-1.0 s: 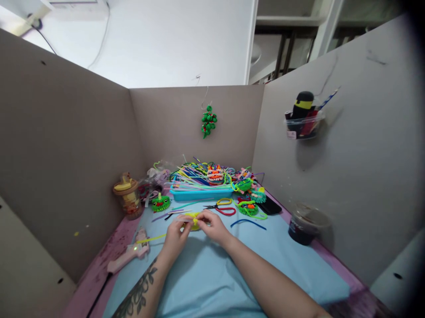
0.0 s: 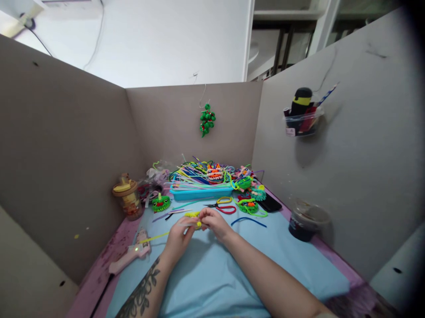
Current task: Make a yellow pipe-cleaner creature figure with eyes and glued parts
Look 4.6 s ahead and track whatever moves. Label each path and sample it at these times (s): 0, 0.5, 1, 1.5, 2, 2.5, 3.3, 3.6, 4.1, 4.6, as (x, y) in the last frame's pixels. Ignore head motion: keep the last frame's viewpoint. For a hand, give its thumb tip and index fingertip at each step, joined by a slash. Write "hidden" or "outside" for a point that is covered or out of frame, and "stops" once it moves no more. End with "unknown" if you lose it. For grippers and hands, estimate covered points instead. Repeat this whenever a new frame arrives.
left hand: (194, 227)/(200, 223) (195, 228)/(200, 225) (192, 223)/(196, 221) (192, 224)/(194, 222) (194, 223)/(194, 222) (192, 219)/(191, 229) (193, 222)/(195, 222) (194, 222)/(194, 222) (192, 219)/(192, 228) (190, 220)/(192, 221)
right hand: (201, 222)/(201, 219) (199, 222)/(202, 218) (198, 221)/(197, 222) (195, 226)/(195, 225) (201, 219)/(200, 221) (197, 223)/(194, 224) (197, 221)/(196, 223) (200, 218)/(199, 220) (197, 221)/(197, 227) (196, 221)/(194, 225)

